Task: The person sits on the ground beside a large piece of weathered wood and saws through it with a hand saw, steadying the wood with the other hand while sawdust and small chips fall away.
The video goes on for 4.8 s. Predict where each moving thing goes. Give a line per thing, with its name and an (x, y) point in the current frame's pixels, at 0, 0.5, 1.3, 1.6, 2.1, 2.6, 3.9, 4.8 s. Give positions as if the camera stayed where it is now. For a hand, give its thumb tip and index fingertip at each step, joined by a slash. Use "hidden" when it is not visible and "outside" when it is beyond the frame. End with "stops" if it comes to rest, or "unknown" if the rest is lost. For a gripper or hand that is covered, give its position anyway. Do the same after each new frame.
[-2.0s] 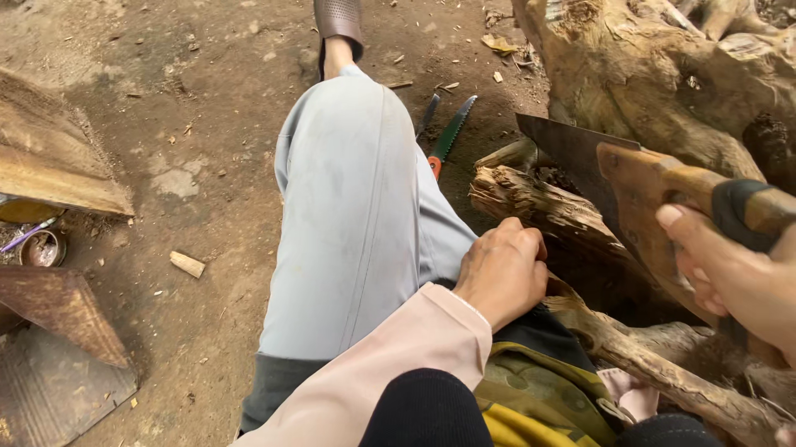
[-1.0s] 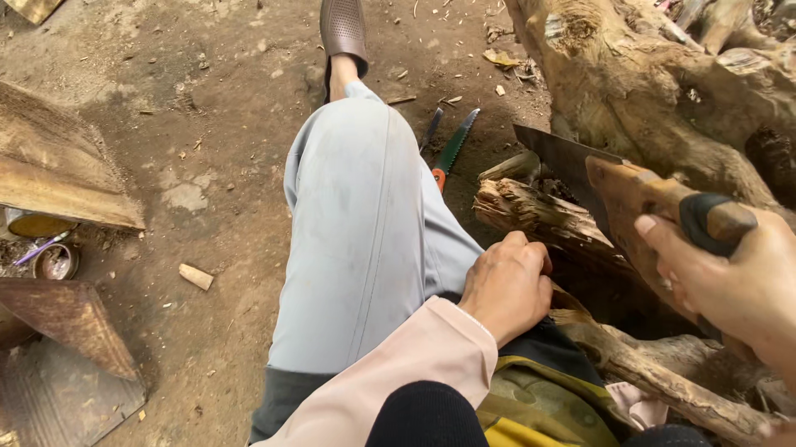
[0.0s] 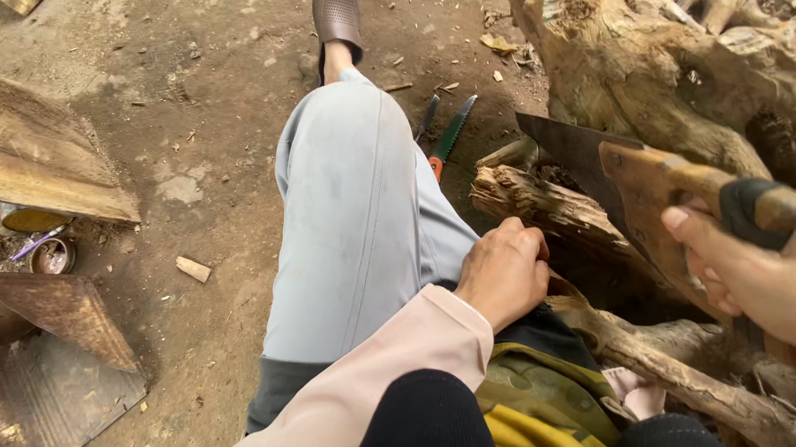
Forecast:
hand saw with wooden handle: (634, 189) (637, 186) (580, 152) (611, 171) (614, 167) (595, 164) (598, 167) (576, 155)
right hand: (655, 213)/(671, 235) (649, 201)/(667, 223) (612, 135)/(608, 128) (642, 180)/(652, 156) (639, 168)/(650, 138) (618, 165)/(632, 134) (624, 181)/(637, 151) (595, 169)/(609, 142)

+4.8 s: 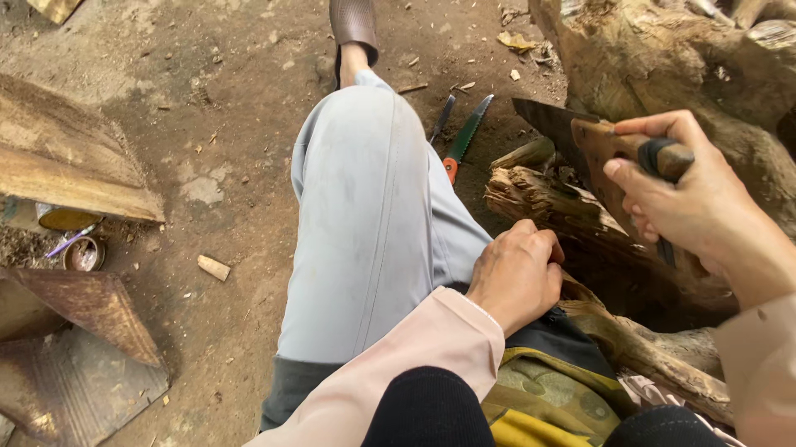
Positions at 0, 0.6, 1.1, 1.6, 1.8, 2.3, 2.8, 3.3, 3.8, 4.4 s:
hand saw with wooden handle: (596, 155) (604, 161) (604, 159) (617, 169) (627, 181) (649, 183) (622, 179) (616, 174) (600, 163) (575, 133)
right hand: (616, 170)/(632, 142) (642, 183)/(654, 154) (629, 179)/(644, 146) (643, 189)/(655, 156) (647, 194)/(665, 159) (689, 202)/(703, 165) (631, 192)/(649, 152) (636, 199)/(652, 163) (609, 179)/(625, 145) (586, 150)/(602, 121)

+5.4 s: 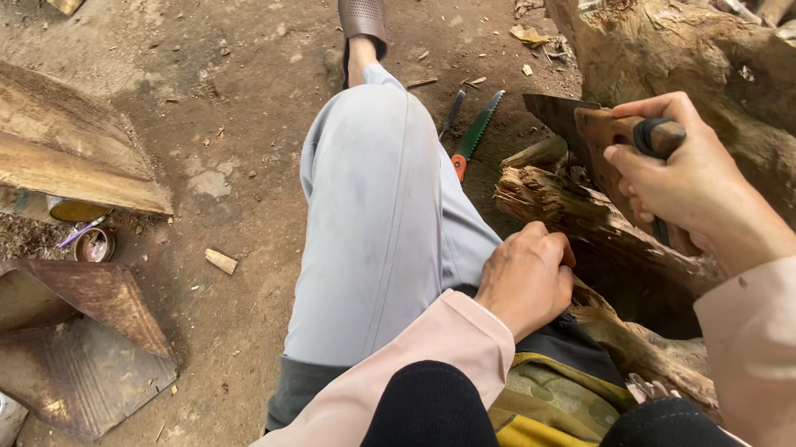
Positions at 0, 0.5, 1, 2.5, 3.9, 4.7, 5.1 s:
hand saw with wooden handle: (595, 142) (589, 138) (597, 143) (600, 152) (593, 142) (644, 191) (616, 167)
right hand: (611, 160)/(628, 128) (612, 163)/(625, 130) (615, 167)/(630, 135) (620, 179)/(618, 140) (612, 173)/(610, 133) (661, 226)/(658, 173) (630, 198)/(626, 149)

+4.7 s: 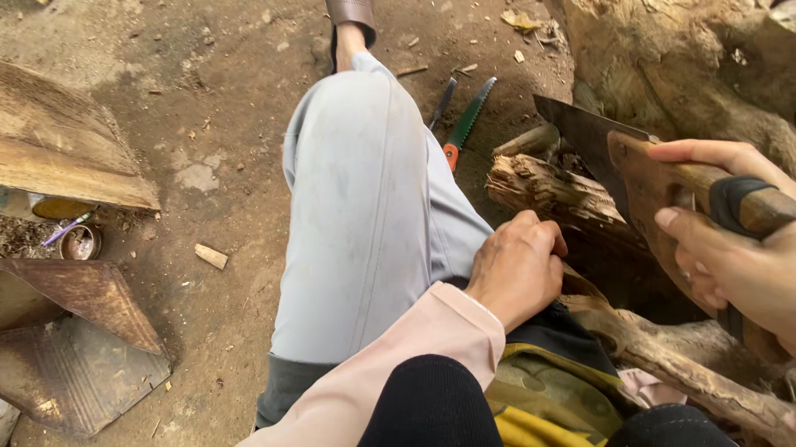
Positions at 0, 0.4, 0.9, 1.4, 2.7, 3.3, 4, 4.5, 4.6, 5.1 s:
hand saw with wooden handle: (636, 178) (608, 153) (615, 163) (618, 165) (587, 131) (586, 122) (640, 167) (641, 173) (624, 161) (619, 169)
right hand: (652, 211)/(650, 159) (622, 184)/(618, 135) (642, 203)/(638, 155) (638, 198)/(635, 151) (606, 155)/(605, 117) (608, 144)/(606, 109) (649, 186)/(645, 138) (655, 200)/(651, 151) (639, 187)/(636, 139) (628, 194)/(628, 141)

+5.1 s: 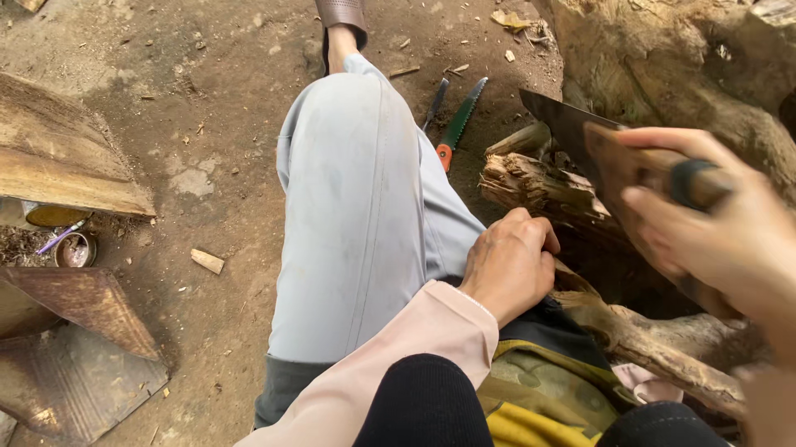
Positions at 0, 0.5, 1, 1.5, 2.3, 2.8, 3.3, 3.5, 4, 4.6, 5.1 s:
hand saw with wooden handle: (609, 165) (610, 165) (610, 168) (616, 169) (586, 141) (587, 139) (584, 141) (622, 172) (624, 172) (589, 142) (593, 145)
right hand: (619, 190)/(618, 137) (622, 192)/(623, 143) (620, 195)/(617, 141) (628, 199)/(624, 142) (605, 167)/(602, 125) (605, 169)/(602, 125) (604, 171)/(598, 127) (636, 206)/(633, 154) (636, 206)/(634, 155) (603, 167)/(599, 118) (603, 168)/(600, 120)

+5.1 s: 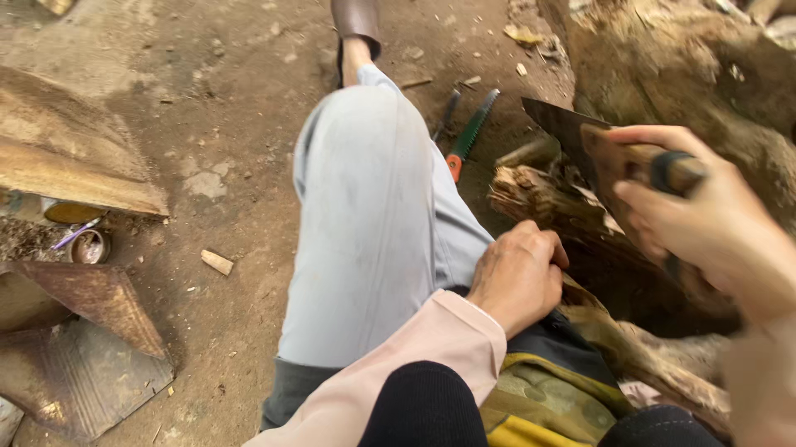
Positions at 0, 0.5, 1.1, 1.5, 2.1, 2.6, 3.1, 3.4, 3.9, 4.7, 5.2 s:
hand saw with wooden handle: (603, 161) (604, 167) (580, 139) (607, 170) (582, 137) (594, 147) (579, 134) (613, 182) (685, 99) (675, 194) (673, 198)
left hand: (552, 267)/(558, 264) (552, 269)/(558, 266) (553, 267)/(559, 265) (551, 269)/(558, 265) (556, 265)/(562, 263) (556, 266)/(562, 264) (553, 264)/(560, 262) (554, 267)/(559, 264) (547, 262)/(553, 259) (532, 257)/(535, 253) (531, 258)/(534, 255)
right hand: (612, 185)/(611, 136) (613, 190)/(611, 141) (597, 169)/(597, 127) (615, 192)/(612, 142) (595, 163)/(592, 121) (611, 179)/(608, 135) (592, 160)/(589, 118) (621, 209)/(622, 162) (727, 102)/(723, 34) (724, 218)/(733, 170) (717, 224)/(731, 177)

